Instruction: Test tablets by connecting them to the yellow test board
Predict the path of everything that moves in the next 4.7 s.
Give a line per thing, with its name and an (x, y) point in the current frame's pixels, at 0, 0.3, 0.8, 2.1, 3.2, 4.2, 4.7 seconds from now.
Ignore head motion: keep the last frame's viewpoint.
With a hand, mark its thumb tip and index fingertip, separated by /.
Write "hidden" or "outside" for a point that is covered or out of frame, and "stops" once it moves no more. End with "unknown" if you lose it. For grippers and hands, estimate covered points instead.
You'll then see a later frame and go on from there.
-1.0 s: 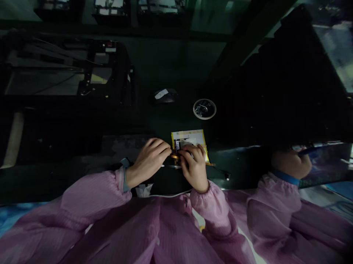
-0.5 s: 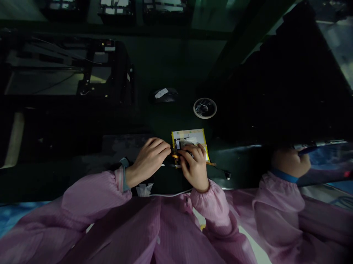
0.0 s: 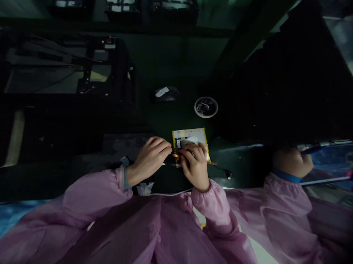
orange and black test cable: (176, 155) (176, 156) (176, 156) (193, 163) (192, 162) (155, 188) (148, 189)
left hand: (169, 152)/(172, 153) (169, 153)/(172, 154) (171, 153)/(174, 154) (181, 179)/(182, 173) (178, 184)/(183, 181) (154, 172)/(161, 170) (148, 171)/(156, 171)
right hand: (182, 156)/(178, 152) (183, 156)/(178, 152) (182, 156)/(177, 152) (212, 166)/(210, 161) (210, 158)/(214, 163) (171, 189)/(167, 175) (155, 188)/(152, 188)

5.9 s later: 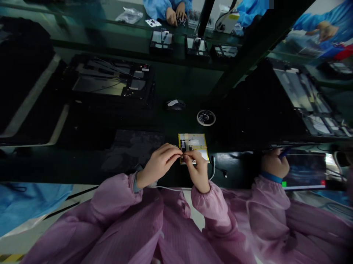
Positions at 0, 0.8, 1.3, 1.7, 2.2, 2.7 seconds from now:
left hand: (179, 155)/(183, 155) (183, 156)/(181, 160) (182, 155)/(181, 158) (182, 157)/(181, 160) (182, 158)/(182, 160) (183, 162)/(186, 164)
right hand: (186, 155)/(182, 156) (187, 157)/(184, 160) (187, 158)/(185, 159) (186, 158)/(186, 163) (185, 159)/(184, 163) (197, 143)/(193, 139)

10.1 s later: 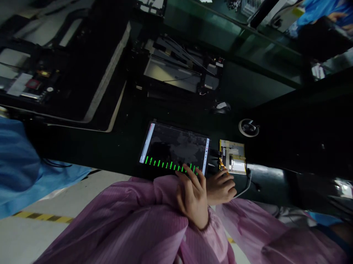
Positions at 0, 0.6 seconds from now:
left hand: (235, 189)/(231, 191) (227, 211)/(242, 197)
right hand: (181, 186)/(175, 173) (265, 198)/(260, 191)

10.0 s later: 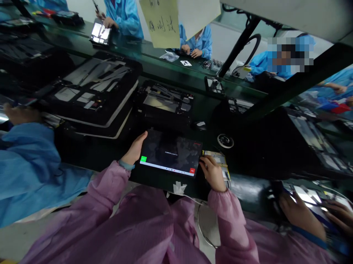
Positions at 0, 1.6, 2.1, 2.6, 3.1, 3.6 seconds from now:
right hand: (201, 162)/(198, 159) (152, 179)/(150, 167) (153, 177)/(154, 165) (167, 144)/(165, 134) (152, 129)/(152, 130) (185, 189)/(181, 188)

